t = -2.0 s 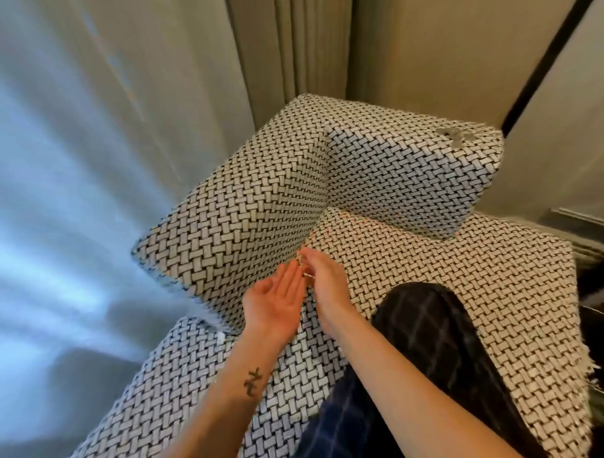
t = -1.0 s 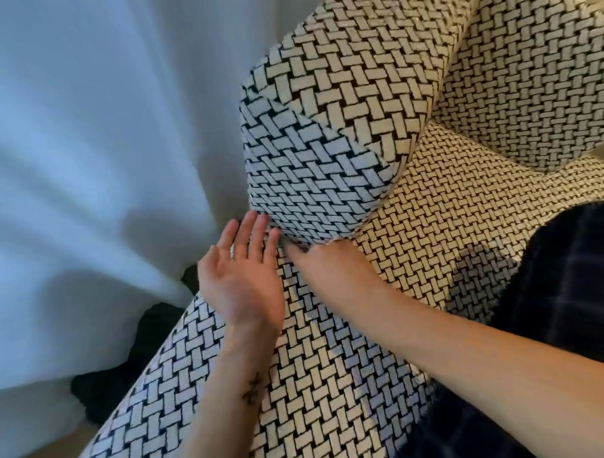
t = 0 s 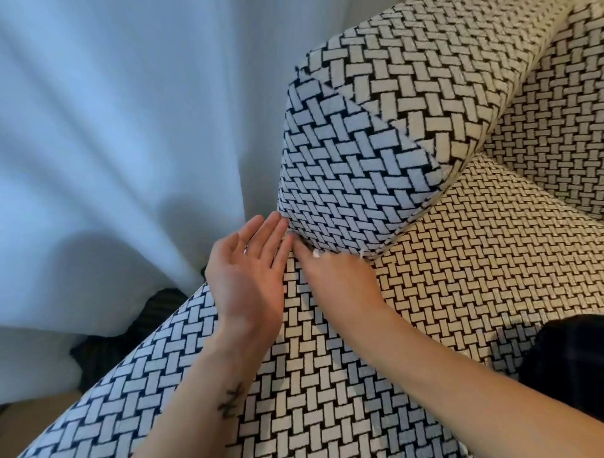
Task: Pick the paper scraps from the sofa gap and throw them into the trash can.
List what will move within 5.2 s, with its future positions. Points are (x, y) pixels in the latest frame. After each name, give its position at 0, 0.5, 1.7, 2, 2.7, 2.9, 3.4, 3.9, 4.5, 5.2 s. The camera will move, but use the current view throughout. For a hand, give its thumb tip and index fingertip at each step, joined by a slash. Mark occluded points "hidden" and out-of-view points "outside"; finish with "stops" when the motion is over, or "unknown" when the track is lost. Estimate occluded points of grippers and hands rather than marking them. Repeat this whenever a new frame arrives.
crumpled white paper scrap: hidden hidden (310, 248) (314, 250) (320, 245) (308, 238) (285, 259) (292, 249) (307, 261) (325, 251)
left hand: (242, 237)/(265, 219) (195, 232)/(249, 209) (210, 234)/(261, 213) (215, 234)/(265, 215) (243, 230)/(278, 216) (254, 233)/(283, 217) (280, 254)/(288, 220) (277, 263)/(273, 218) (295, 260)/(303, 222) (303, 254)/(316, 224)
right hand: (313, 261)/(286, 220) (322, 270)/(314, 262) (326, 261)/(318, 249) (328, 262)/(321, 250) (346, 249)/(342, 238) (341, 245)/(338, 233) (275, 256)/(279, 241) (342, 266)/(323, 272) (368, 258)/(344, 259) (278, 266)/(292, 299)

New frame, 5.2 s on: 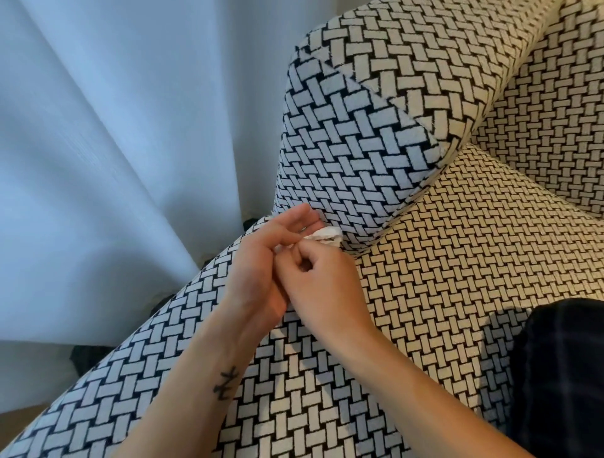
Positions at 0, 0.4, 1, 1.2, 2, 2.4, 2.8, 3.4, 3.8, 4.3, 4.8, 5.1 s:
crumpled white paper scrap: (324, 235) (290, 237) (258, 236) (249, 227) (250, 238) (251, 238) (248, 236) (245, 236) (250, 237) (255, 238) stops
large white paper scrap: hidden hidden hidden hidden hidden hidden hidden hidden hidden (308, 235) (306, 255) (301, 253)
left hand: (301, 239)/(314, 209) (283, 247)/(286, 206) (259, 230)/(259, 200) (255, 234)/(244, 194) (250, 218)/(253, 203) (251, 218)/(254, 203) (246, 217)/(249, 202) (244, 217)/(248, 202) (247, 217)/(252, 202) (253, 219)/(259, 204) (259, 220)/(265, 203) (257, 220)/(265, 204)
right hand: (277, 250)/(291, 282) (297, 245)/(311, 241) (315, 259)/(296, 238) (326, 273)/(310, 244) (306, 241)/(297, 226) (324, 267)/(310, 245) (310, 234)/(298, 222) (309, 235)/(300, 230) (313, 236)/(299, 219) (325, 245)/(321, 233) (327, 267)/(321, 259) (312, 272)/(318, 267)

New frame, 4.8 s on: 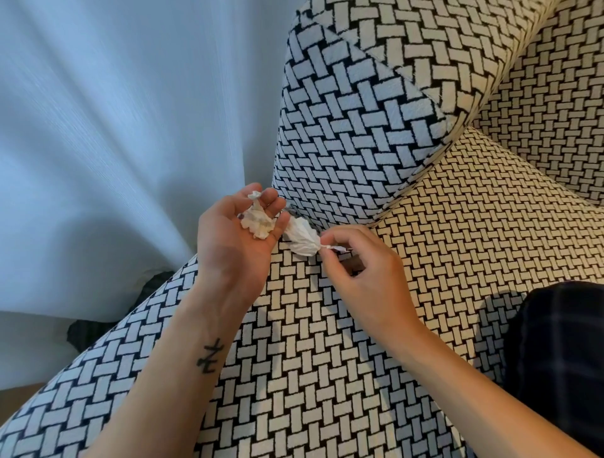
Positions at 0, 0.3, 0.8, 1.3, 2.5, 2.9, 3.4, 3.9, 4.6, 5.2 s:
crumpled white paper scrap: (257, 219) (256, 219) (249, 202) (234, 201) (245, 205) (246, 205) (247, 205) (247, 205) (268, 206) (268, 209)
large white paper scrap: (304, 237) (300, 234) (259, 228) (248, 228) (256, 232) (257, 232) (258, 232) (259, 232) (264, 231) (268, 236)
thin white paper scrap: hidden hidden (303, 229) (307, 243) (293, 258) (308, 263) (299, 276) (300, 259) hidden hidden
twisted white paper scrap: hidden hidden hidden hidden (311, 228) (322, 233) (312, 231) (320, 224) (307, 201) (285, 214)
left hand: (256, 201)/(262, 183) (255, 201)/(262, 184) (259, 203)/(260, 184) (236, 199)/(246, 186) (250, 204)/(257, 190) (248, 204)/(257, 190) (250, 204)/(257, 191) (251, 204)/(259, 191) (272, 202)/(282, 197) (280, 206)/(280, 186)
right hand: (325, 249)/(319, 241) (311, 254)/(316, 249) (276, 247)/(275, 245) (312, 256)/(319, 219) (322, 231)/(302, 247) (336, 239)/(319, 246) (307, 236)/(294, 236) (319, 222)/(305, 253) (311, 209)/(268, 213) (272, 207)/(293, 211)

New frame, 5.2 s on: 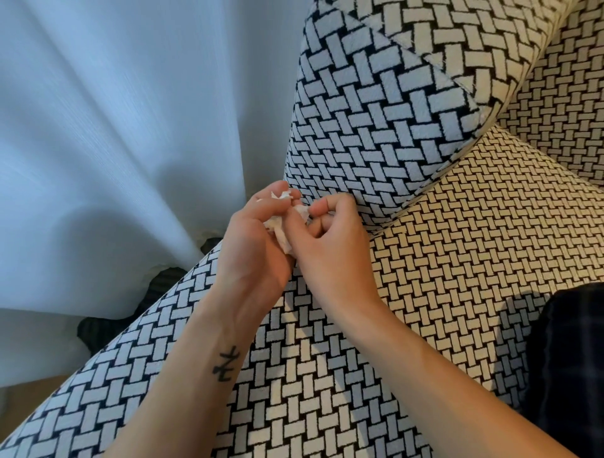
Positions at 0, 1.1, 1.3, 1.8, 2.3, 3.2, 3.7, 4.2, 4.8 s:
crumpled white paper scrap: (281, 208) (278, 218) (278, 216) (273, 218) (269, 218) (267, 218) (270, 220) (268, 220) (263, 219)
large white paper scrap: (281, 236) (282, 241) (282, 240) (276, 240) (272, 240) (271, 240) (274, 242) (270, 244) (269, 239)
twisted white paper scrap: (299, 213) (297, 214) (297, 213) (292, 214) (289, 213) (287, 212) (289, 214) hidden hidden
small white paper scrap: hidden hidden hidden hidden hidden (313, 214) (329, 216) (287, 211) hidden
left hand: (293, 204)/(293, 184) (273, 201)/(284, 182) (269, 198)/(282, 182) (231, 199)/(274, 183) (213, 204)/(266, 183) (217, 202)/(264, 185) (238, 195)/(272, 185) (262, 215)/(278, 186) (262, 233)/(258, 183)
right hand: (286, 206)/(307, 210) (326, 242)/(319, 258) (330, 248)/(326, 256) (317, 220)/(306, 246) (314, 228)/(304, 241) (318, 224)/(314, 233) (348, 217)/(320, 237) (274, 204)/(286, 258) (336, 242)/(323, 217)

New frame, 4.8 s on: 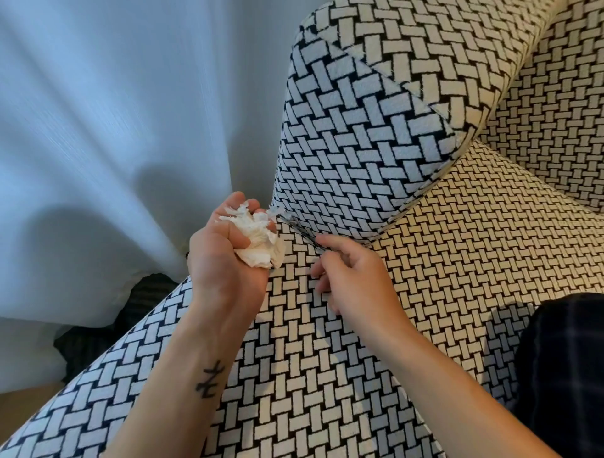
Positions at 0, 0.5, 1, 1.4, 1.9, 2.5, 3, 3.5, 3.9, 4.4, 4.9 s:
crumpled white paper scrap: (253, 233) (250, 234) (250, 235) (256, 236) (293, 243) (351, 308) outside outside outside outside outside
large white paper scrap: (259, 253) (255, 255) (257, 255) (260, 256) (296, 269) hidden hidden hidden hidden hidden hidden
tiny white paper scrap: hidden hidden hidden (307, 238) (302, 224) hidden hidden hidden hidden hidden hidden
left hand: (251, 247)/(247, 198) (245, 244)/(243, 197) (249, 245)/(244, 195) (252, 249)/(250, 198) (301, 254)/(310, 207) (355, 309)/(356, 247) outside/(580, 215) outside outside outside outside
right hand: (325, 255)/(313, 231) (302, 224)/(271, 185) (294, 214)/(286, 206) (312, 244)/(305, 235) (309, 234)/(296, 215) (363, 314)/(338, 278) outside outside outside outside outside

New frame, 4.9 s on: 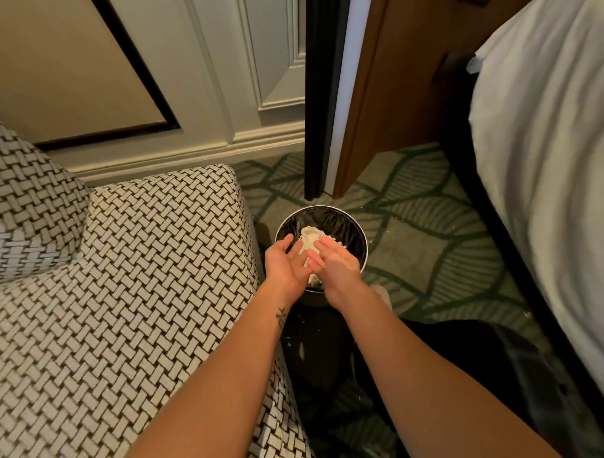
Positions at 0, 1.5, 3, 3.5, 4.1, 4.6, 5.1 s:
left hand: (291, 243)/(295, 237) outside outside outside outside outside outside
right hand: (317, 251)/(316, 242) outside outside outside outside outside outside

